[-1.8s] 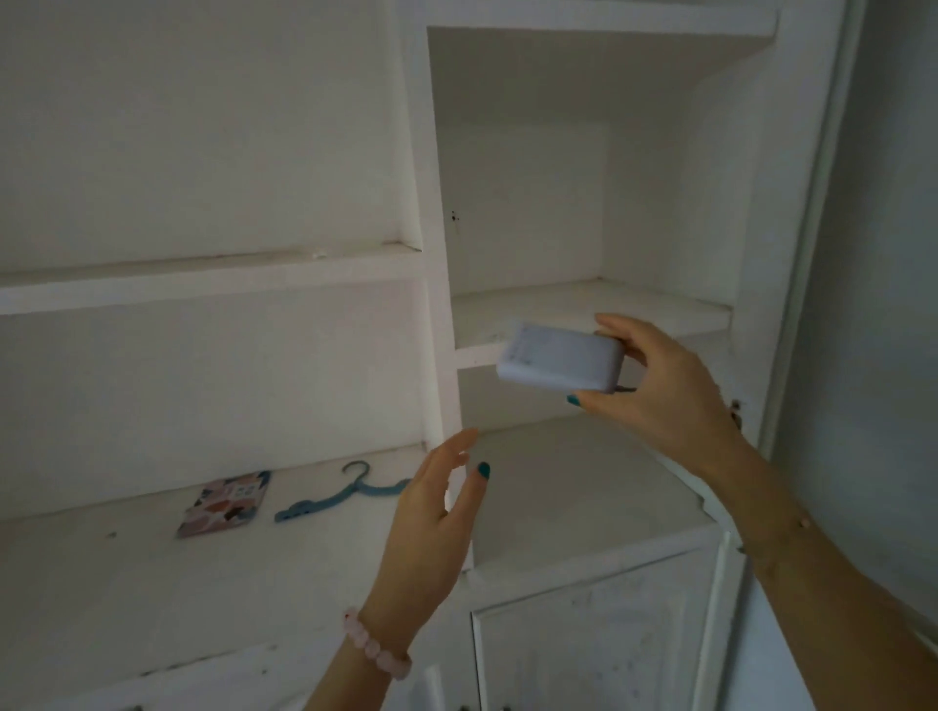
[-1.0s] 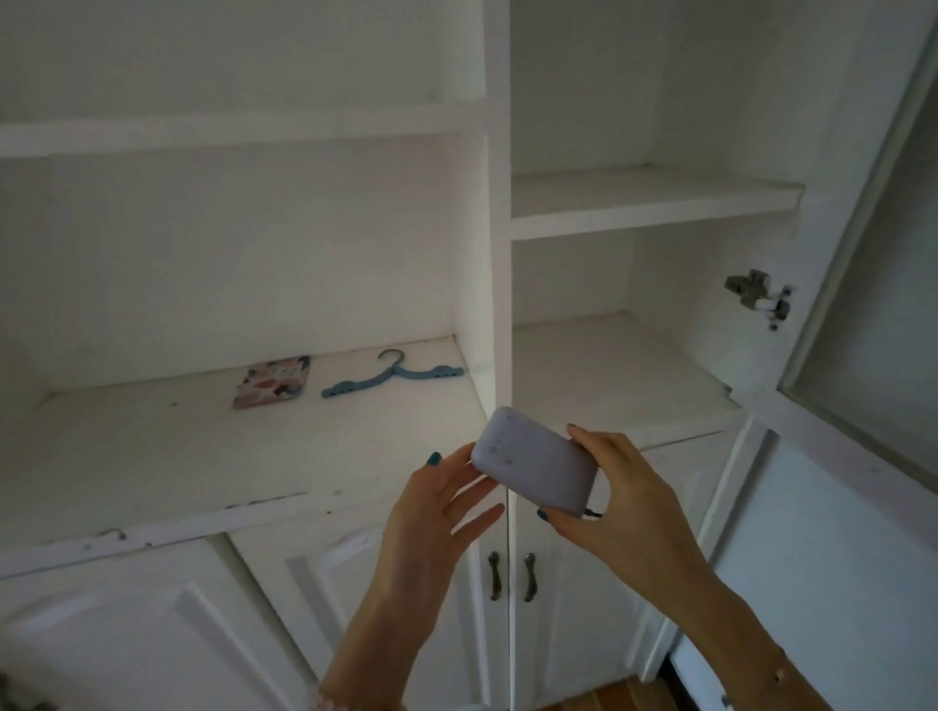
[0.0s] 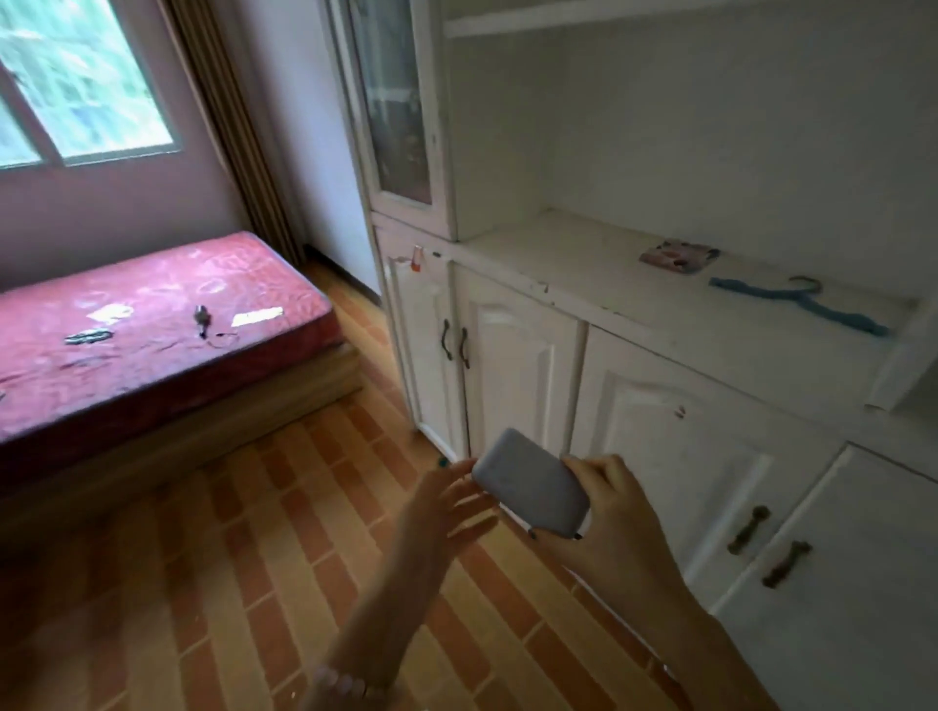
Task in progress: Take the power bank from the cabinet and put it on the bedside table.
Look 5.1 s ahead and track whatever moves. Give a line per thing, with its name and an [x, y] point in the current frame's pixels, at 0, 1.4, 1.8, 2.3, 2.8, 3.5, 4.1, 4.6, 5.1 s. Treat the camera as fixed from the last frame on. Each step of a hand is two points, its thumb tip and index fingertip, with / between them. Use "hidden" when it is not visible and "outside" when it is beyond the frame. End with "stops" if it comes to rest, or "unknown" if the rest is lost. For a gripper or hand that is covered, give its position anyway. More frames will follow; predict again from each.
light grey power bank: [532, 482] outside outside outside outside outside outside outside outside
left hand: [452, 465]/[483, 468] outside outside outside outside outside outside outside outside
right hand: [519, 525]/[556, 451] outside outside outside outside outside outside outside outside

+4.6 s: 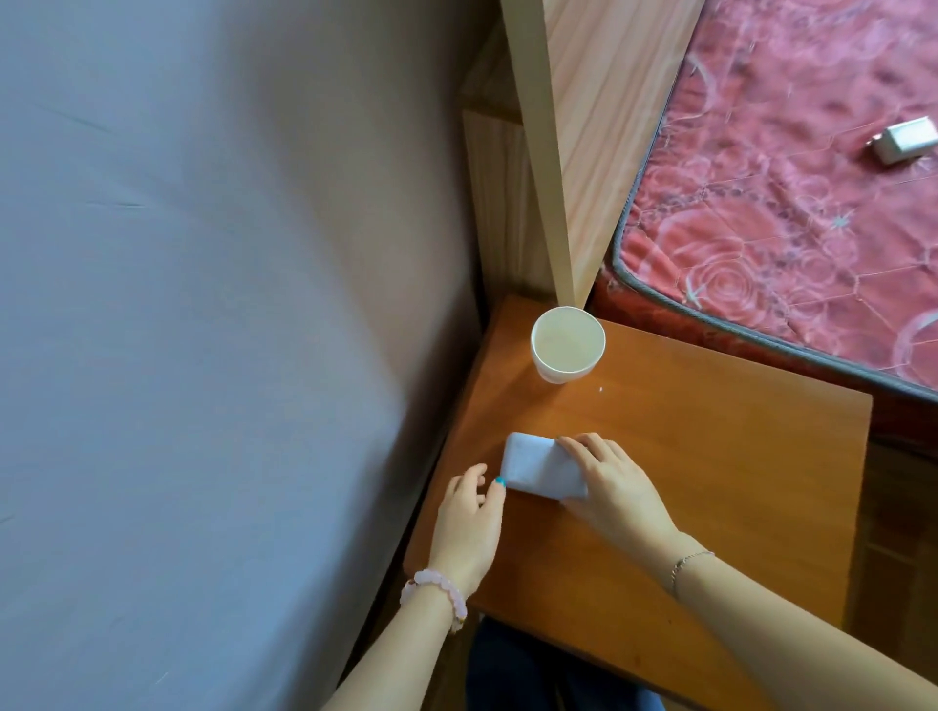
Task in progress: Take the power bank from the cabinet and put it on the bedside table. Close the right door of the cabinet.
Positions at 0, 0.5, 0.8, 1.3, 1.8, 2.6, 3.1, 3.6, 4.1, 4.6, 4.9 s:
light grey power bank: [545, 468] [550, 472] [558, 499] [558, 499] [558, 499] hidden hidden hidden hidden hidden hidden
left hand: [494, 471]/[485, 453] [498, 508]/[487, 458] [538, 562]/[532, 470] unknown
right hand: [570, 506]/[561, 446] [578, 540]/[583, 458] [623, 546]/[662, 466] unknown

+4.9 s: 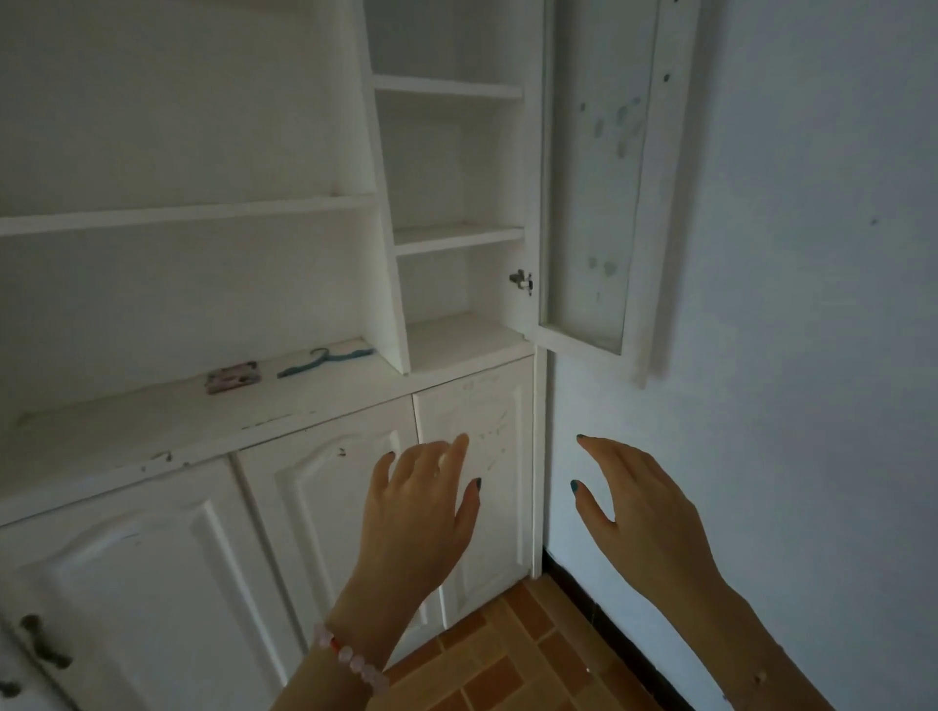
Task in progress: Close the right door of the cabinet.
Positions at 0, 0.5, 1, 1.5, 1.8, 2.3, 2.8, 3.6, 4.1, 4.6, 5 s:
white glass cabinet door with cartoon stickers: [604, 176] [604, 176] [604, 176] [605, 168] [588, 188] [512, 192] [475, 191] [468, 200] [466, 202] [475, 204] [475, 204]
left hand: [471, 484]/[457, 445] [477, 358]/[470, 344] [527, 287]/[521, 277] [553, 281]/[547, 273] [527, 284]/[519, 275] [444, 306]/[431, 300] [385, 325]/[370, 319] [387, 318]/[374, 313] [393, 321]/[377, 315] [369, 317]/[350, 311] [369, 330]/[348, 321]
right hand: [572, 487]/[581, 448] [537, 364]/[544, 341] [592, 274]/[603, 242] [636, 260]/[669, 232] [624, 267]/[640, 233] [487, 291]/[503, 255] [425, 316]/[425, 264] [427, 317]/[414, 264] [423, 308]/[409, 264] [414, 303]/[412, 282] [418, 316]/[414, 294]

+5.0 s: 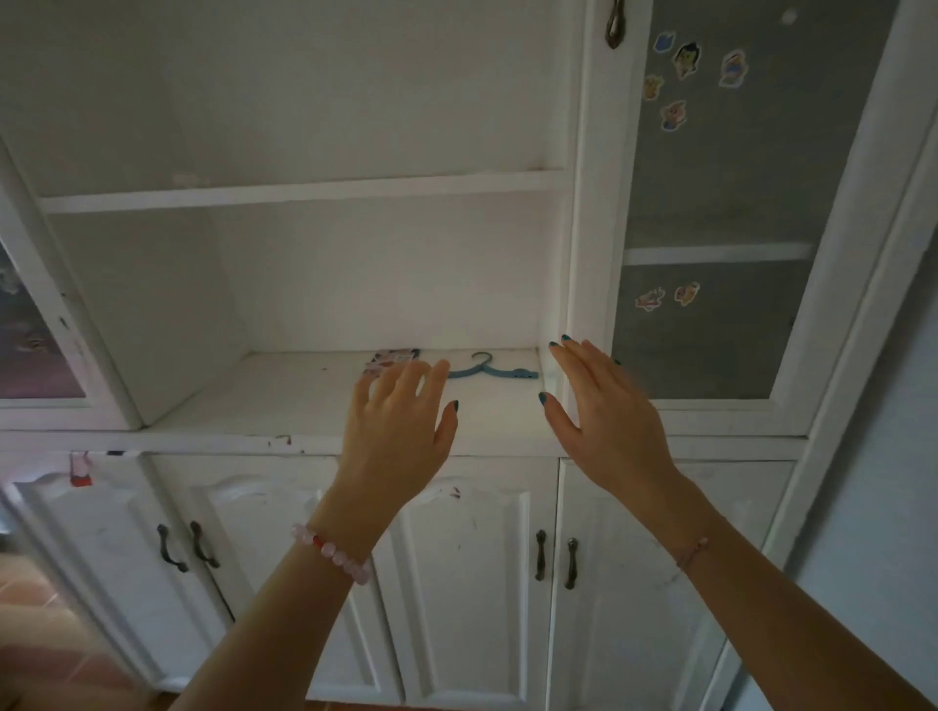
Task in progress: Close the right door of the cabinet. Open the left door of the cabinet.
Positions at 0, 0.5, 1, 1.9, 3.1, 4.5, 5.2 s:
white glass cabinet door with flower and butterfly stickers: [41, 323] [41, 323] [41, 323] [41, 323] [41, 323] outside outside
left hand: [447, 403]/[434, 374] [363, 539]/[334, 494] outside outside outside outside outside
right hand: [544, 394]/[556, 350] [492, 484]/[492, 431] [180, 626]/[199, 545] outside outside/[8, 221] outside outside

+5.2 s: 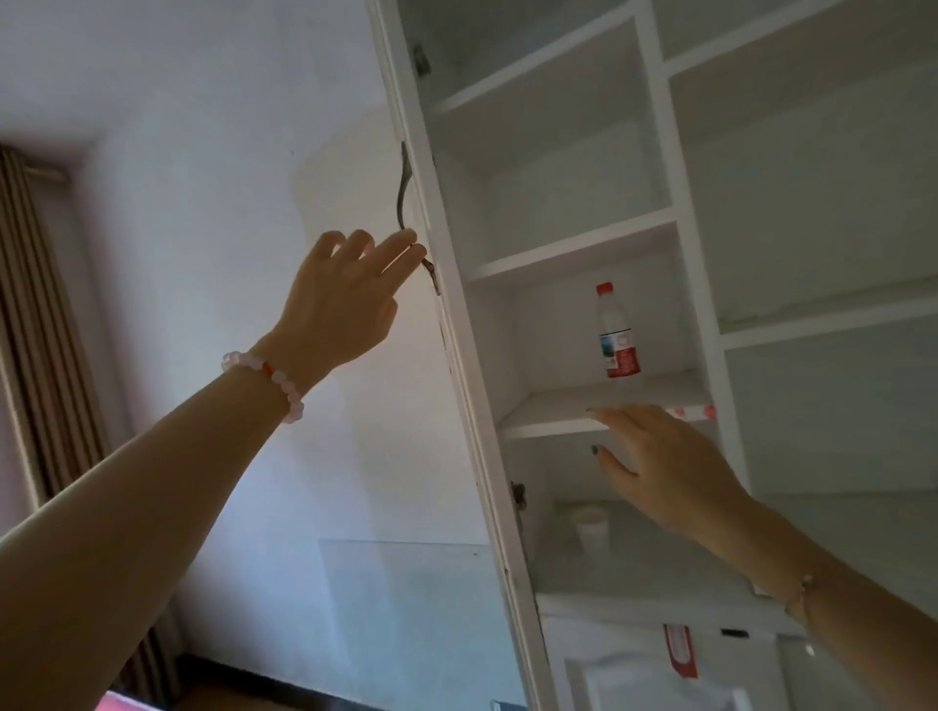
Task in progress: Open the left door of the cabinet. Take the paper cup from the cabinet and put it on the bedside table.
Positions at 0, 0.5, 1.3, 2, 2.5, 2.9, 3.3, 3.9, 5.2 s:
white glass cabinet door with flower and butterfly stickers: [447, 301] [408, 357] [395, 499] stops
white paper cup: [592, 531] [592, 531] [592, 531] [592, 531] [592, 531] [592, 531] [606, 568] [600, 582] outside
left hand: [379, 287]/[401, 245] [253, 340]/[286, 285] [509, 529]/[512, 481] [658, 570]/[636, 543] [611, 576]/[596, 551] [590, 567]/[577, 542] [572, 560]/[559, 543] [569, 539]/[562, 526] outside
right hand: [593, 445]/[588, 405] [499, 461]/[496, 424] [600, 505]/[594, 460] [713, 558]/[700, 523] [661, 559]/[657, 535] [606, 540]/[620, 503] [586, 543]/[596, 518] [584, 544]/[590, 522] outside

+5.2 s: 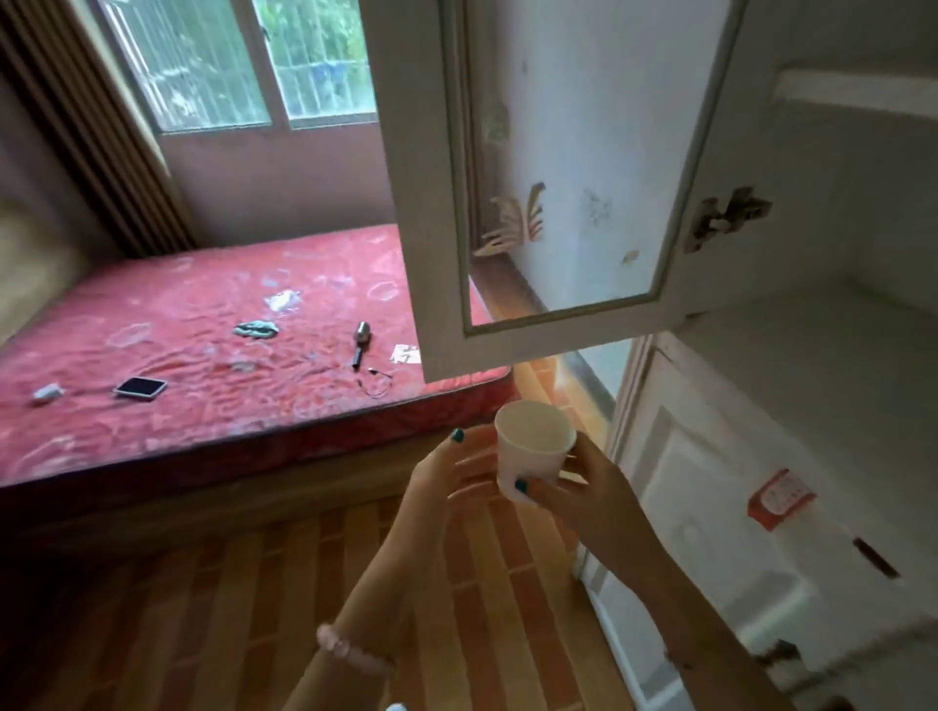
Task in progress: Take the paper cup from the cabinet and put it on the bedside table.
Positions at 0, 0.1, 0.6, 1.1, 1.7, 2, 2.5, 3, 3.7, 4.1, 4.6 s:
white paper cup: [532, 449] [483, 461] [64, 567] outside outside outside outside outside outside outside outside
left hand: [502, 449]/[507, 441] [423, 446]/[460, 444] outside/[17, 559] outside outside outside outside outside outside outside outside
right hand: [518, 480]/[534, 434] [470, 473]/[496, 429] [52, 609]/[71, 529] outside outside outside outside outside outside outside outside

